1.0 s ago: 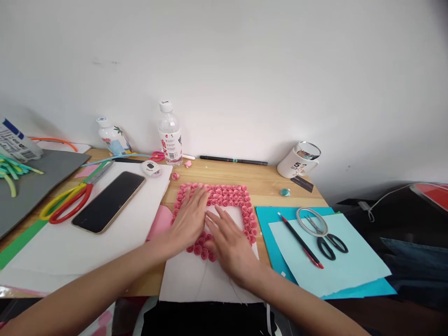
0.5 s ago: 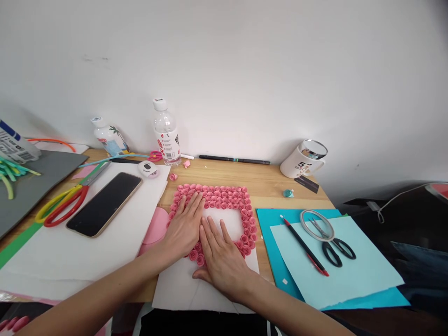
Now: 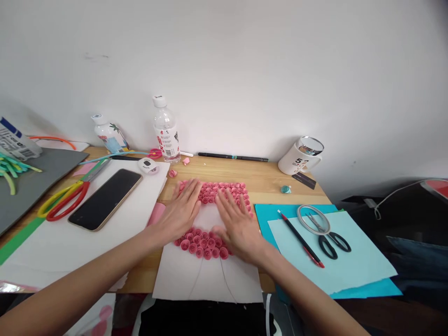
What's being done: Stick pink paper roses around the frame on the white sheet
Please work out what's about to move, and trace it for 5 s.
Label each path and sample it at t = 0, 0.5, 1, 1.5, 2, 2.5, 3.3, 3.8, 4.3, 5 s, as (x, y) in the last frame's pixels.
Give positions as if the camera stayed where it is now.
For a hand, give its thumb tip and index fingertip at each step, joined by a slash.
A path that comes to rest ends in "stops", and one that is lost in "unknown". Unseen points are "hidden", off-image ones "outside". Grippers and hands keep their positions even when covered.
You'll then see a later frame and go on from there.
pink paper rose: (186, 161) (186, 161) (186, 161) (194, 164) (203, 168) (200, 167) (200, 167) (201, 169) (204, 171) (206, 172)
left hand: (199, 204)/(202, 186) (205, 213)/(212, 195) (176, 180)/(186, 177) (177, 176)/(184, 179) (205, 165)/(205, 168) (201, 165)/(200, 164) (201, 165)/(201, 165) (202, 167)/(203, 167) (204, 170)/(206, 170) (206, 173)/(204, 169)
right hand: (211, 229)/(213, 199) (219, 216)/(222, 192) (227, 191)/(223, 187) (184, 164)/(183, 163) (203, 173)/(197, 175) (230, 167)/(225, 167) (238, 188)/(236, 188) (243, 187)/(239, 188) (236, 188)/(233, 187) (212, 172)/(208, 177)

